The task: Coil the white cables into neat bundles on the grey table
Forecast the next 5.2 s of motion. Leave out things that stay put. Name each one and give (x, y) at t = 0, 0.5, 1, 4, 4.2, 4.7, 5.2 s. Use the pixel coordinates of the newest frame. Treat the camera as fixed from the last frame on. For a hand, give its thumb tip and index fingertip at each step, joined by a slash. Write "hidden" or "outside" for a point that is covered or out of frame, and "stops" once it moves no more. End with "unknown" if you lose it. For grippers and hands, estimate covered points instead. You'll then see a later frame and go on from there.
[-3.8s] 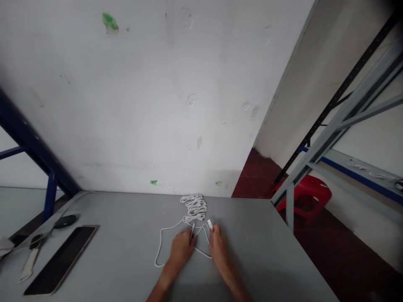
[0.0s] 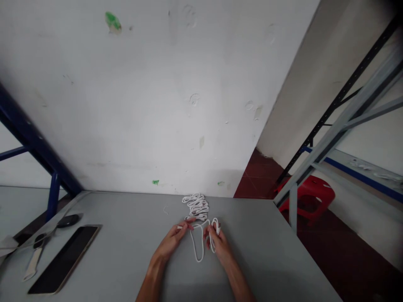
white cable: (205, 237) (207, 236) (207, 236) (213, 227) (209, 228) (212, 227) (213, 228)
left hand: (186, 224)/(192, 230) (196, 228)/(195, 227) (191, 231)/(191, 230) unknown

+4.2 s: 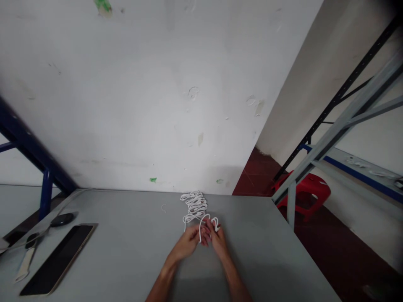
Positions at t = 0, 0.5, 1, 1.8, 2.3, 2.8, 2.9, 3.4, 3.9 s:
left hand: (206, 230)/(212, 234) (204, 229)/(206, 238) (209, 242)/(211, 241) (183, 227)/(181, 229) (194, 222)/(197, 224) (204, 229)/(202, 221) (208, 237)/(210, 237) stops
right hand: (208, 221)/(203, 220) (213, 219)/(204, 221) (208, 222)/(204, 221) (216, 219)/(207, 220) (208, 222)/(202, 229) (212, 217)/(205, 214) (214, 215)/(209, 214) (212, 220)/(202, 225) (213, 218)/(205, 219)

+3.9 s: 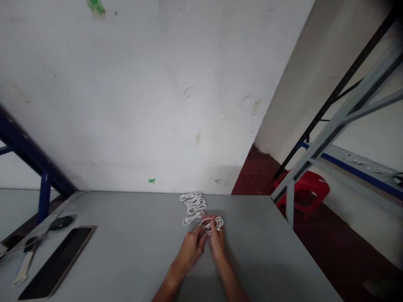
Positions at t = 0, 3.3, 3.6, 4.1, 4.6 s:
white cable: (212, 225) (201, 227) (201, 226) (196, 228) (195, 225)
small white twist tie: (162, 209) (164, 206) (170, 213) hidden hidden
left hand: (208, 235)/(208, 237) (163, 210)/(167, 211) (171, 214)/(174, 216) (197, 233)/(196, 238) (196, 230)/(191, 227)
right hand: (212, 218)/(205, 219) (201, 228)/(197, 232) (202, 227)/(198, 230) (198, 228)/(191, 224) unknown

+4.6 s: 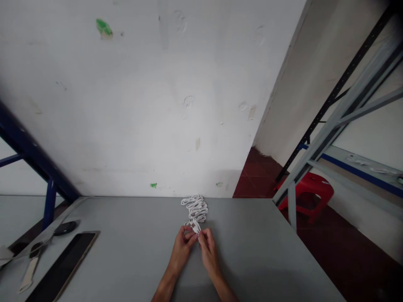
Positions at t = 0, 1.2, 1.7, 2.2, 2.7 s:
left hand: (198, 234)/(193, 231) (199, 233)/(202, 238) (199, 233)/(203, 241) (199, 233)/(202, 236) (195, 230)/(197, 235)

